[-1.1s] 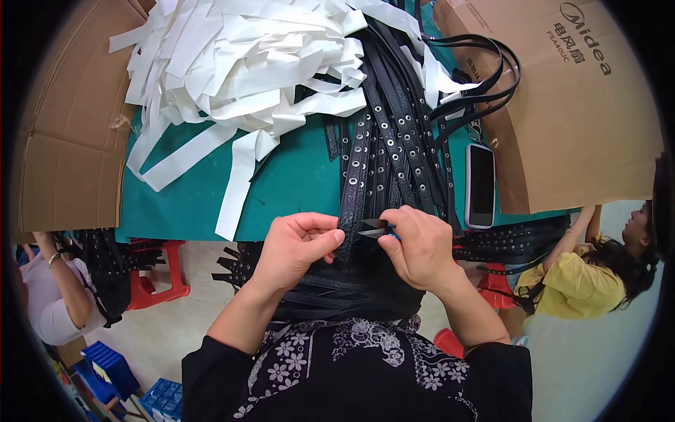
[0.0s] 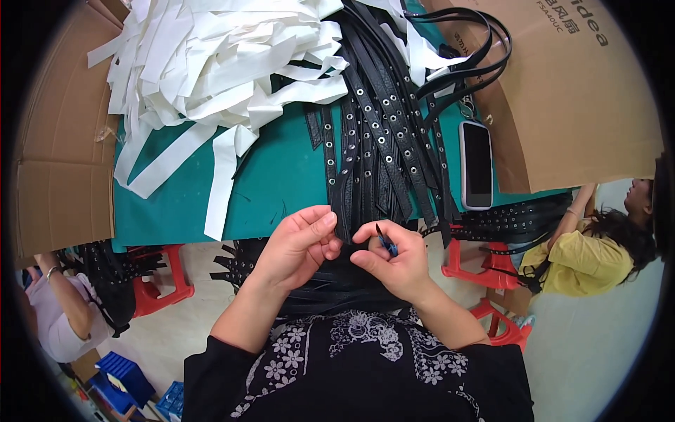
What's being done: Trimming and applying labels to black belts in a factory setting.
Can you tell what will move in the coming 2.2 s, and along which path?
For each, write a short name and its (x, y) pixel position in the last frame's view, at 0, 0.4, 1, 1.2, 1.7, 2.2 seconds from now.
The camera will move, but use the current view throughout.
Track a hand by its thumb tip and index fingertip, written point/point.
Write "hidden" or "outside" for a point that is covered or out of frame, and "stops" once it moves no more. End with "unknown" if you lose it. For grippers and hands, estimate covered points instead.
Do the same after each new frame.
thread snips with blue handle: (387, 243) (371, 232) (356, 228) (357, 222) (364, 232) (391, 178)
right hand: (351, 259)/(358, 239) (374, 238)/(380, 217) (366, 237)/(369, 218) (365, 230)/(370, 214) (372, 240)/(376, 221) (392, 186)/(377, 182)

